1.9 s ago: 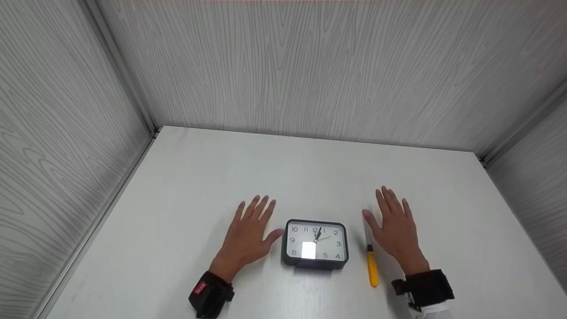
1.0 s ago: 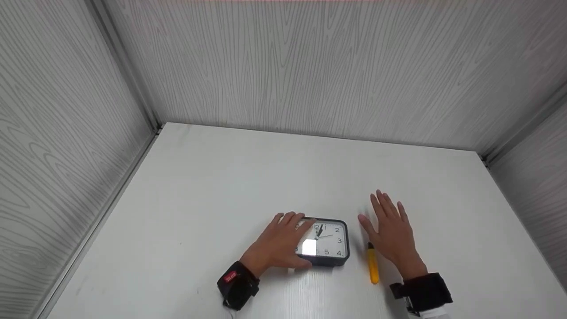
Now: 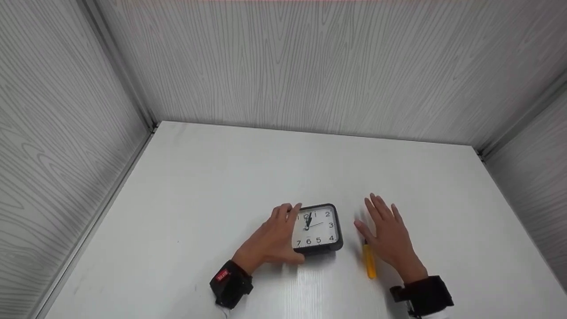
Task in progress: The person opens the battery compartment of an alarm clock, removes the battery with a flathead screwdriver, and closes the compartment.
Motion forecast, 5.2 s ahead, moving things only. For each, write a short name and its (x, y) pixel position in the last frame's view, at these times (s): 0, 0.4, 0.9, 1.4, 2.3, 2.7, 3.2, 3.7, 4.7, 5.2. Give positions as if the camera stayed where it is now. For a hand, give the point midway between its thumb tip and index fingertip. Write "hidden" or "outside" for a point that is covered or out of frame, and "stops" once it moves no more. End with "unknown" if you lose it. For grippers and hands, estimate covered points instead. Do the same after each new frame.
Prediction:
black rectangular alarm clock: (310, 230) (314, 223) (314, 215) (314, 213) (314, 217) (313, 216) (311, 213) (311, 217) (310, 226) (309, 230)
small black battery cover: hidden hidden hidden hidden hidden hidden (315, 221) (313, 222) (310, 230) (309, 234)
left hand: (298, 226) (297, 222) (297, 216) (301, 213) (305, 215) (303, 213) (293, 207) (289, 209) (286, 219) (285, 224)
right hand: (357, 207) (350, 214) (337, 219) (324, 226) (317, 227) (326, 221) (329, 216) (330, 216) (325, 223) (323, 229)

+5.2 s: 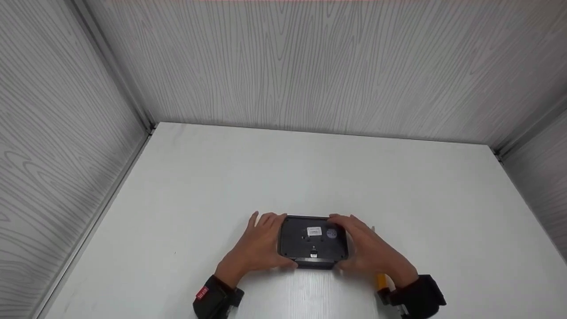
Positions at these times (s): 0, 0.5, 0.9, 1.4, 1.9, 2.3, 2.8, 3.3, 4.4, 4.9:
right hand: (329, 239) (328, 241) (321, 243) (309, 245) (310, 247) (313, 245) (314, 246) (310, 248) (307, 243) (305, 244)

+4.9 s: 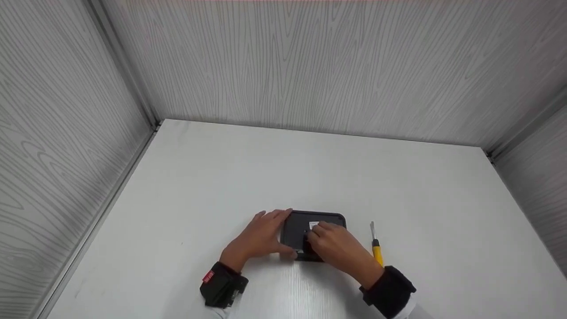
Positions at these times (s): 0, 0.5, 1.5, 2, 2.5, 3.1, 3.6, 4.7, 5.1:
small black battery cover: hidden hidden hidden (334, 231) (347, 224) (362, 222) (386, 225) (397, 230) (399, 232)
right hand: (309, 236) (310, 234) (311, 228) (329, 220) (344, 213) (361, 210) (385, 213) (401, 219) (403, 221)

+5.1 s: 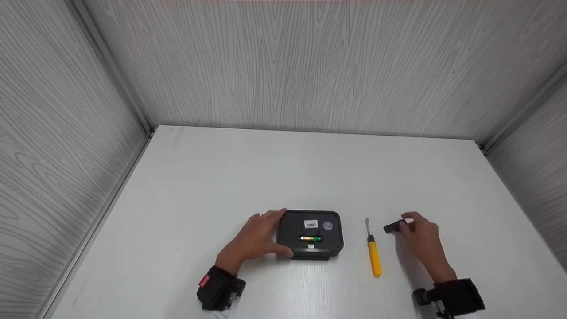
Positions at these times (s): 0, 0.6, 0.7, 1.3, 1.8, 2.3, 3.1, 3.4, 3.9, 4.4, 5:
yellow-handled flathead screwdriver: (372, 247) (372, 247) (372, 247) (372, 247) (372, 247) (372, 247) (369, 235) (370, 229) (367, 220) (364, 222) (352, 230)
right hand: (397, 216) (397, 223) (397, 223) (395, 224) (391, 223) (368, 236) (366, 232) (365, 227) (365, 222) (357, 224) (346, 234)

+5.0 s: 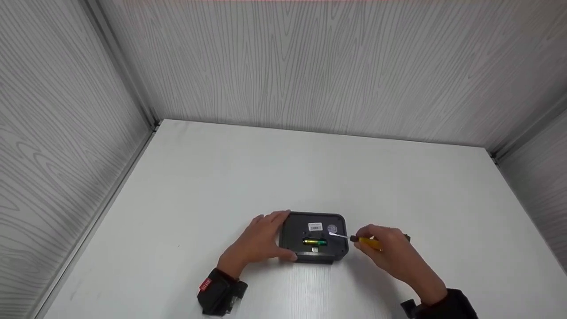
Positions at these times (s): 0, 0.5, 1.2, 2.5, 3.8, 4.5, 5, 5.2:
yellow-handled flathead screwdriver: (363, 240) (361, 240) (356, 240) (342, 234) (350, 236) (354, 237) stops
right hand: (352, 239) (354, 241) (347, 240) (337, 234) (346, 234) stops

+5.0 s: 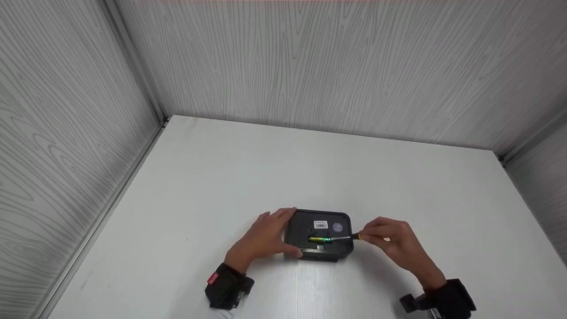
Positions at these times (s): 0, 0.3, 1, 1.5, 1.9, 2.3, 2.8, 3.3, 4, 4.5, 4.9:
yellow-handled flathead screwdriver: (363, 237) (363, 237) (363, 236) (362, 235) (359, 235) (359, 233) (366, 237) (368, 238) (374, 230) (384, 211) (387, 210)
right hand: (358, 234) (357, 234) (354, 233) (355, 233) (351, 233) (352, 232) (360, 232) (362, 234) (369, 227) (381, 210) (385, 206)

